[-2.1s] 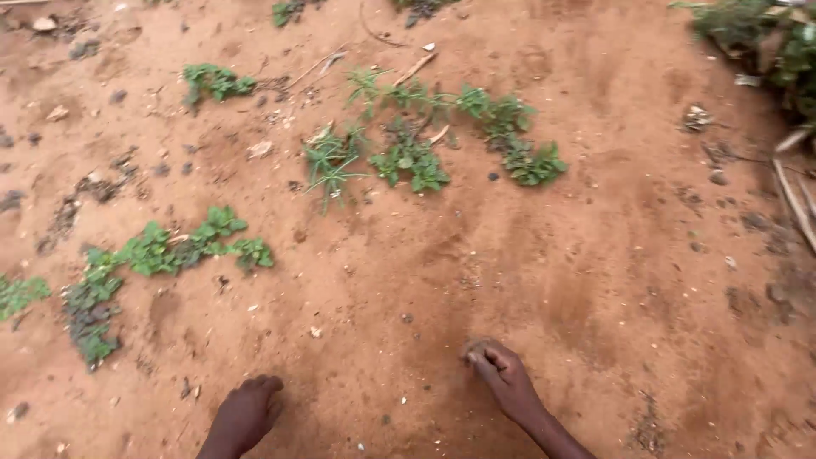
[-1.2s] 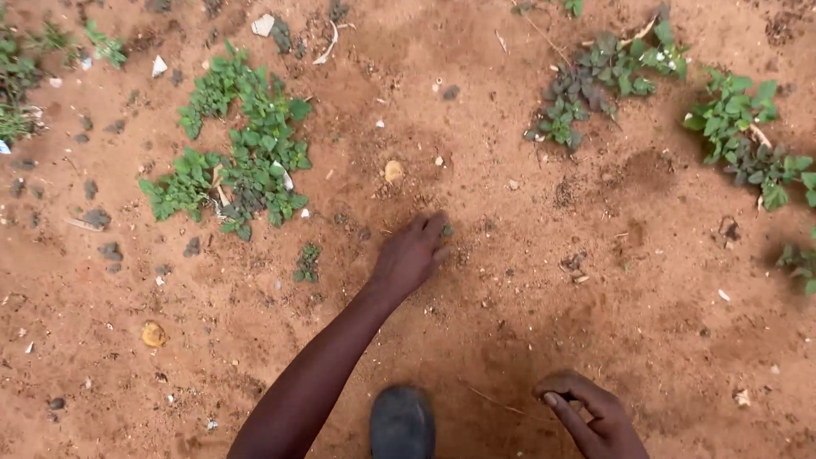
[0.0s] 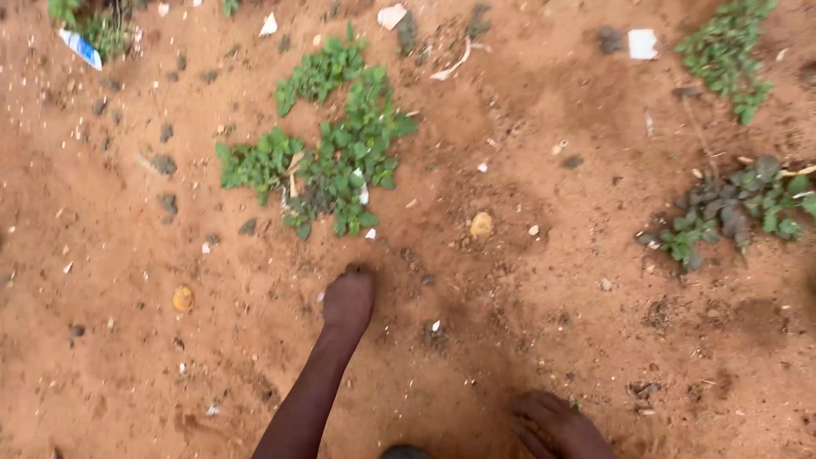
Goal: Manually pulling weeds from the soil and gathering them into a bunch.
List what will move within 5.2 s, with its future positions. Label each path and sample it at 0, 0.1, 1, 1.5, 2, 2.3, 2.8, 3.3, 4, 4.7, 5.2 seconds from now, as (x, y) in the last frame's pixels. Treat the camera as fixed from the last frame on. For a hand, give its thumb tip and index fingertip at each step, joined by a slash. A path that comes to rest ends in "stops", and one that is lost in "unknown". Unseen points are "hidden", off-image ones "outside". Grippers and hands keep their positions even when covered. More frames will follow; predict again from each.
small green leafy weed: outside outside outside outside (768, 425) (731, 420) (661, 416) hidden hidden hidden hidden
left hand: (352, 283)/(363, 268) (358, 277)/(366, 277) (391, 282)/(386, 296) (456, 334)/(440, 330) (488, 343)/(478, 329) (562, 355)/(545, 337) outside/(798, 448) outside/(778, 323) outside outside outside
right hand: (516, 415)/(508, 399) (566, 425)/(561, 416) (613, 428)/(607, 414) (661, 400)/(649, 381) outside outside outside outside outside outside outside

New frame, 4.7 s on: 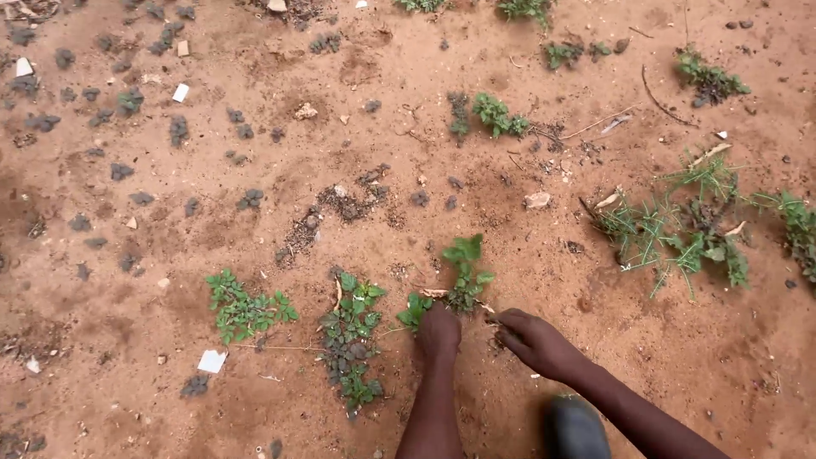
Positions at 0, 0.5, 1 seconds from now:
bunch of leafy weeds: (449, 287) (450, 288) (460, 313)
right hand: (499, 334)/(487, 322) (461, 315)/(451, 302) (468, 313)/(466, 303)

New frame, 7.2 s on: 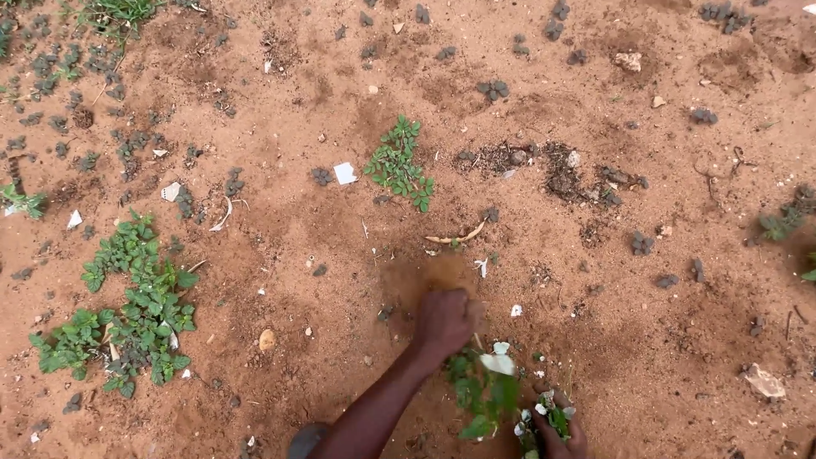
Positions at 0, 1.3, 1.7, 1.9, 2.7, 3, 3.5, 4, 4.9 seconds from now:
bunch of leafy weeds: (542, 421) (594, 426) (599, 430) (599, 436) (603, 437) (604, 435) (604, 440) (609, 440) (566, 404)
curved dry stalk: (456, 236) (456, 236) (456, 236) (456, 236) (476, 235) (475, 235) (448, 213) hidden hidden
left hand: (473, 301)/(463, 318) (381, 320)/(382, 313) (445, 310)/(446, 300) (442, 306)/(444, 306) (455, 236)/(459, 237) (458, 254)/(460, 238) (447, 232)/(447, 234) (489, 217)/(491, 213) (561, 394)/(593, 366)
right hand: (534, 421)/(542, 393) (608, 397)/(615, 380) (613, 402)/(623, 395) (613, 405)/(630, 402) (613, 408)/(628, 401) (615, 406)/(643, 412) (614, 409)/(618, 393) (617, 408)/(619, 390) (566, 372)/(569, 363)

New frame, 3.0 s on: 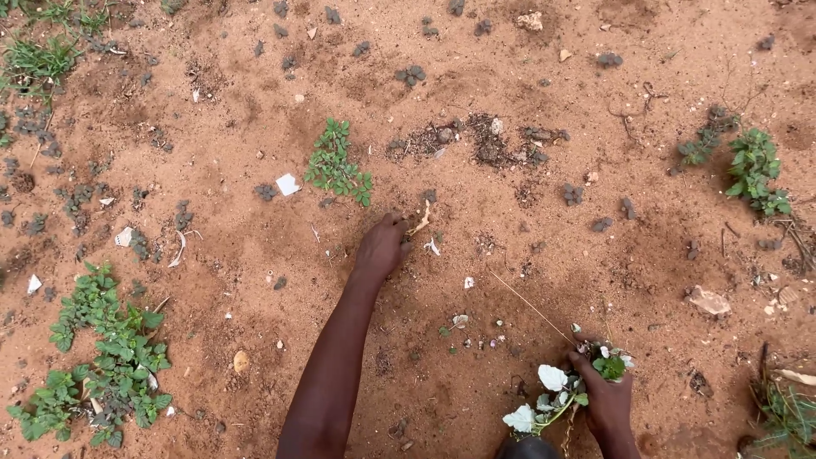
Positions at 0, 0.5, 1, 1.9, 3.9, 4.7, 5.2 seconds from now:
bunch of leafy weeds: (570, 386) (569, 391) (571, 389) (523, 363) hidden hidden (502, 368)
small-leaved flat weed: (337, 166) (337, 166) (337, 166) (337, 166) (281, 168) (337, 192) (487, 317)
curved dry stalk: (421, 221) (391, 205) hidden hidden hidden hidden hidden
left hand: (408, 242)/(409, 226) (394, 223)/(395, 225) (430, 201)/(431, 197) (512, 353)/(539, 322) (267, 170)/(268, 168) (331, 200)/(330, 190) (493, 315)/(489, 303)
right hand: (573, 357)/(603, 358) (574, 360)/(576, 344) (574, 358)/(575, 341) (522, 334)/(525, 325) unknown

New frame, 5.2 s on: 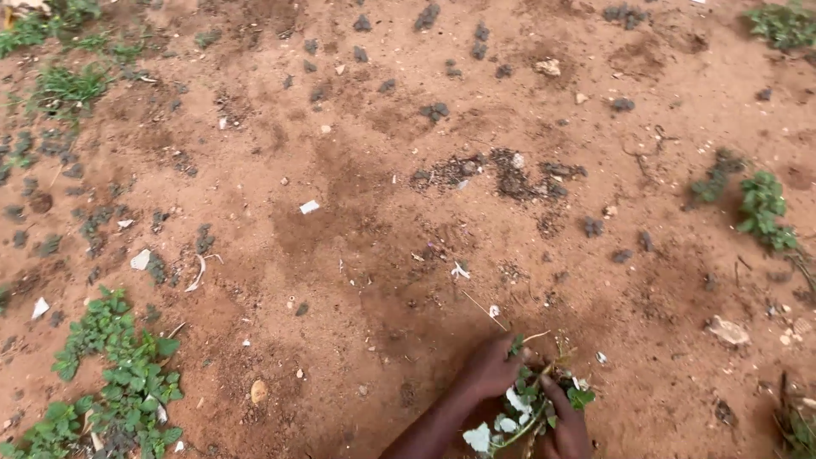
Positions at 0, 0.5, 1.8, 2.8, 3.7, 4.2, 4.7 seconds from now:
bunch of leafy weeds: (533, 402) outside outside outside (608, 457) (622, 438) (627, 415)
left hand: (524, 347)/(516, 334) (626, 418)/(588, 350) (537, 355)/(529, 350) (530, 381)/(537, 372) (545, 397)/(553, 408) (534, 426)/(548, 431) (600, 401)/(614, 395)
right hand: (544, 391)/(534, 391) (596, 439)/(592, 415) (609, 423)/(639, 438) (615, 428)/(643, 442) (614, 422)/(635, 429) (626, 408)/(617, 404) (641, 371)/(626, 355)

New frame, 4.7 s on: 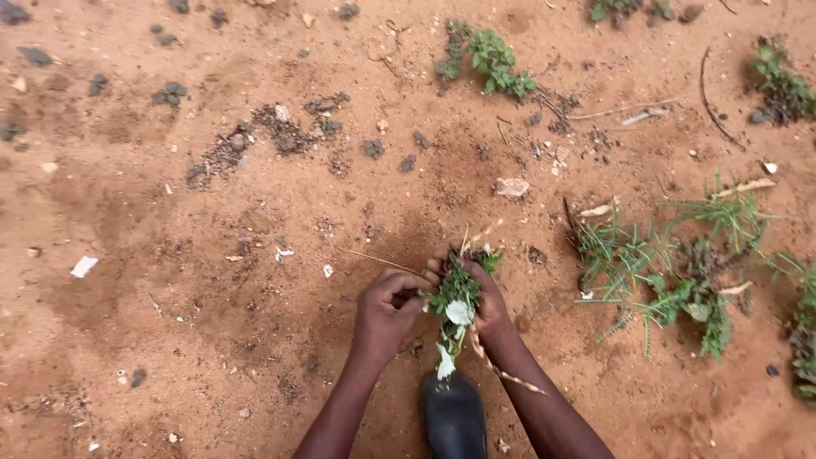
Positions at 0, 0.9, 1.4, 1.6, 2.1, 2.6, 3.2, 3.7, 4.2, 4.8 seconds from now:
bunch of leafy weeds: (459, 296) (597, 382) (615, 380) (614, 378) (610, 393) (610, 394) (644, 453) (517, 385) (558, 392) (558, 392)
spiky grass-like weed: (618, 258) (618, 258) (603, 277) (594, 274) (576, 251) (590, 254) (642, 446) hidden hidden hidden
long-stemmed spiky weed: (727, 214) (727, 214) (727, 214) (727, 214) (727, 214) (727, 214) (727, 214) (734, 236) (698, 195) (633, 228)
left hand: (421, 301)/(428, 289) (544, 272)/(544, 268) (581, 228)/(570, 235) (578, 234)/(570, 235) (562, 237)/(562, 237) (580, 228)/(567, 244) (659, 428)/(659, 444) (692, 263)/(711, 264) (679, 223)/(696, 216) (662, 261)/(648, 266)
right hand: (456, 254)/(441, 245) (613, 350)/(600, 351) (628, 358)/(631, 362) (624, 364)/(637, 354) (628, 375)/(644, 368) (647, 372)/(659, 387) (655, 431)/(650, 407) (561, 405)/(558, 414) (587, 390)/(588, 400) (600, 394)/(606, 410)

